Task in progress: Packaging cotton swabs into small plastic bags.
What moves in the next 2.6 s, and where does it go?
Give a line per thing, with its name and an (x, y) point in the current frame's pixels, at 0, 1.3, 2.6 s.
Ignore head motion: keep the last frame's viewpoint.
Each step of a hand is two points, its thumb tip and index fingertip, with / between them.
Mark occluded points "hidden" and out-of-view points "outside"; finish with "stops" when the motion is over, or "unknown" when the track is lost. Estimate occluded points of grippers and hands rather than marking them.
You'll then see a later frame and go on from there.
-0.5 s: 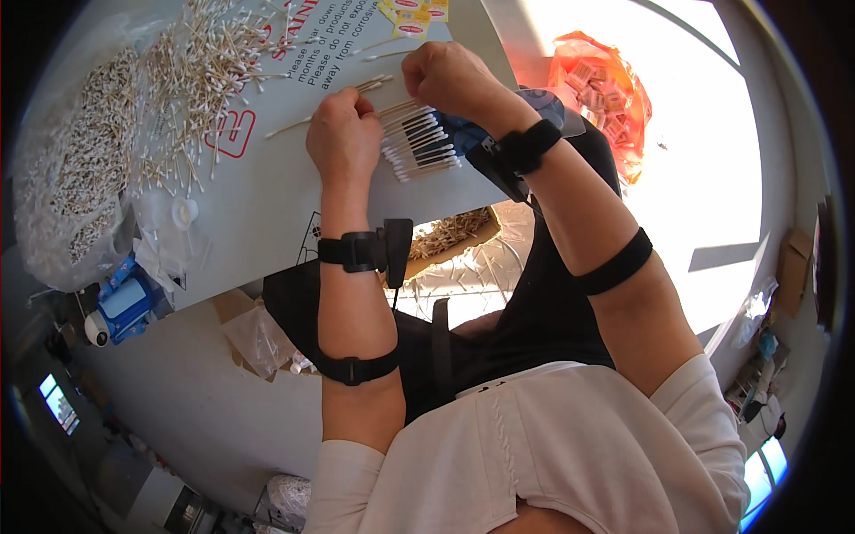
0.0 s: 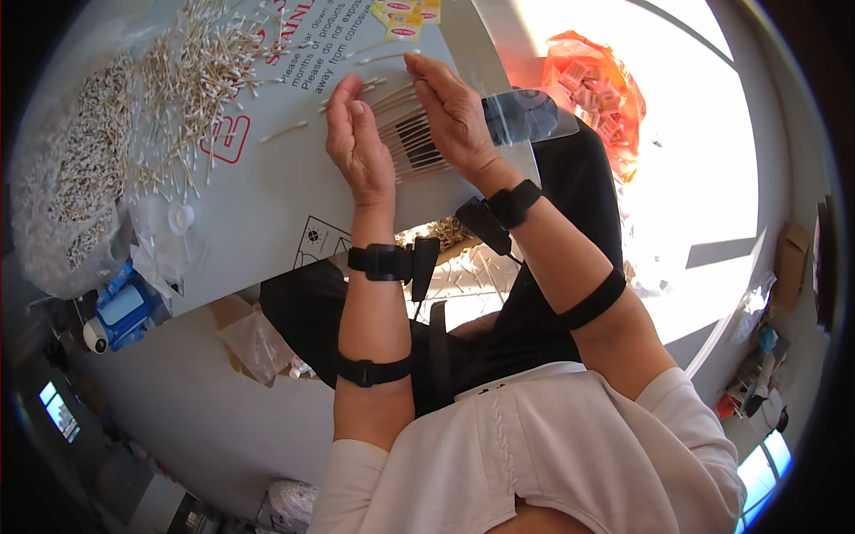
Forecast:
left hand: (358, 97)/(355, 75) (352, 122)/(348, 94) (354, 134)/(331, 103)
right hand: (424, 83)/(415, 58) (449, 94)/(441, 69) (470, 75)/(456, 58)

